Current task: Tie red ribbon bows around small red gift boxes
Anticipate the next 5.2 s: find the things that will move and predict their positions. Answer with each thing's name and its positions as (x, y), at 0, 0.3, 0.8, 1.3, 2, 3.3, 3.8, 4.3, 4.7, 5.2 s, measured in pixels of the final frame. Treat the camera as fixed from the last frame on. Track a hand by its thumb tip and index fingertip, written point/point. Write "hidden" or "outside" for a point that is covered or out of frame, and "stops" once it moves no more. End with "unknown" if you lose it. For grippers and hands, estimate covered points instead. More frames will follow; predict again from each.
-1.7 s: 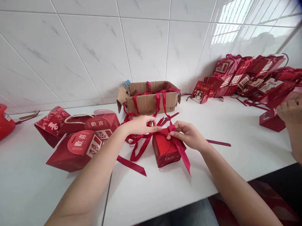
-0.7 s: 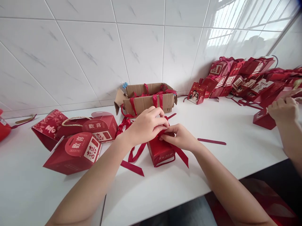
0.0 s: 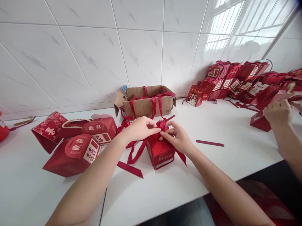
small red gift box: (160, 151) (160, 151) (159, 148) (159, 149) (161, 147) (162, 143) (162, 143) (162, 144) (162, 143) (163, 146)
left hand: (162, 129)/(153, 135) (161, 131)/(155, 136) (160, 132)/(158, 134) (160, 136)/(159, 135) (161, 131)/(163, 123) (161, 130)/(165, 132) (160, 130)/(161, 132) (161, 131)/(159, 132) (159, 128)/(162, 131) (161, 129)/(163, 131)
right hand: (161, 132)/(163, 131) (162, 133)/(163, 128) (160, 134)/(159, 134) (161, 136)/(158, 136) (165, 130)/(168, 127) (167, 129)/(168, 126) (166, 129)/(168, 125) (164, 131)/(166, 127) (172, 126)/(167, 119) (173, 132)/(175, 129)

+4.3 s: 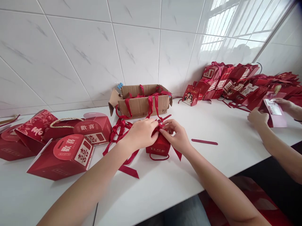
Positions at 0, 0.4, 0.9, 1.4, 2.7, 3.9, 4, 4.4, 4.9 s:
red satin ribbon bow: (160, 127) (161, 128) (162, 130) (162, 132) (158, 135) (159, 137) (160, 137) stops
left hand: (157, 131)/(156, 132) (156, 128)/(158, 131) (157, 128)/(160, 130) (156, 130)/(159, 132) (155, 132)/(156, 133) (157, 135)/(158, 133) (156, 135)/(157, 134) (154, 137)/(154, 138) (156, 136)/(155, 136)
right hand: (161, 131)/(162, 127) (169, 126)/(163, 119) (170, 131)/(171, 129) (168, 140)/(171, 141) (166, 134)/(157, 135) (165, 133)/(159, 135) (165, 133)/(159, 136) stops

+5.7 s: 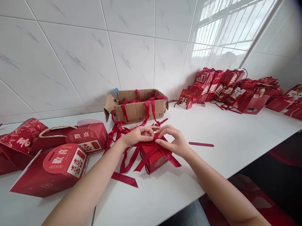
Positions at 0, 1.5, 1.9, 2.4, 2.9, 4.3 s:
left hand: (154, 140)/(153, 140) (153, 141)/(152, 140) (151, 141)/(150, 140) (149, 142)/(149, 140) (143, 141)/(143, 140) (158, 135)/(148, 142)
right hand: (156, 142)/(159, 141) (169, 141)/(159, 134) (162, 139)/(158, 138) (161, 139)/(162, 138) (164, 140)/(163, 137) (165, 139)/(158, 138)

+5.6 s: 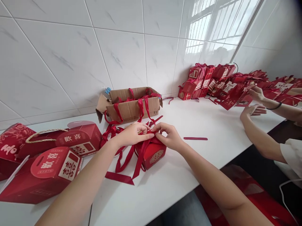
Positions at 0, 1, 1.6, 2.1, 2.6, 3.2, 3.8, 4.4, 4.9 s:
left hand: (154, 136)/(144, 140) (156, 136)/(146, 141) (154, 141)/(139, 140) (153, 130)/(146, 138) (156, 139)/(150, 139) (156, 138)/(148, 140) (140, 141)/(145, 138) (149, 135)/(144, 141) (149, 136)/(146, 138)
right hand: (157, 133)/(152, 133) (159, 135)/(154, 133) (162, 136)/(156, 137) (161, 135)/(155, 133) (158, 137)/(155, 132) (159, 152)/(168, 152) (158, 137)/(151, 131) (158, 142)/(152, 137) (157, 142)/(150, 143)

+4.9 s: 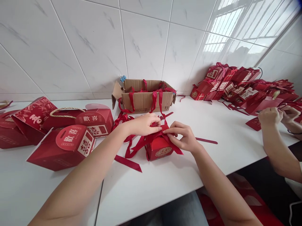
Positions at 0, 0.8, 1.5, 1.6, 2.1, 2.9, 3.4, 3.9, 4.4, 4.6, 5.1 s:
small red gift box: (160, 145) (160, 145) (160, 144) (159, 144) (160, 144) (162, 144) (164, 145) (165, 146) (166, 145) stops
red satin ribbon bow: (162, 131) (162, 131) (162, 131) (161, 130) (161, 130) (163, 131) (169, 131) (170, 131) (171, 132) (172, 131) (168, 135)
left hand: (164, 128)/(159, 130) (164, 128)/(155, 130) (164, 125)/(156, 129) (164, 125)/(155, 129) (163, 125)/(155, 128) (163, 122)/(160, 122) (169, 135)/(164, 136) (169, 136)/(166, 137) (171, 136)/(167, 136) (171, 136)/(168, 137) (159, 127)/(162, 123)
right hand: (170, 135)/(163, 134) (171, 137)/(160, 136) (170, 138)/(163, 135) (169, 137)/(163, 135) (169, 137)/(160, 135) (172, 127)/(168, 122) (174, 125)/(171, 122) (175, 124)/(179, 125) (176, 124)/(184, 124) (177, 123)/(185, 123) (179, 121)/(179, 123)

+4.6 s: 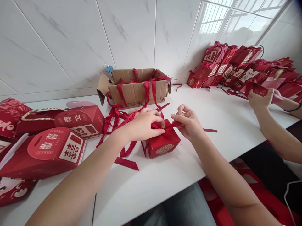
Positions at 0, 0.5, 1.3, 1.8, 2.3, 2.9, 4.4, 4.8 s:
red satin ribbon bow: (167, 126) (163, 130) (163, 128) (163, 127) (160, 128) (156, 131) (162, 130) (162, 132)
left hand: (166, 131)/(163, 131) (151, 123)/(155, 118) (161, 117)/(163, 118) (161, 124)/(161, 126) (160, 124)/(156, 129) (161, 120)/(158, 125) unknown
right hand: (171, 116)/(181, 115) (174, 113)/(174, 116) (169, 116)/(161, 121) (170, 114)/(168, 118) (164, 128)/(165, 128) (163, 136)/(157, 133) (173, 112)/(164, 111) (175, 107)/(167, 111)

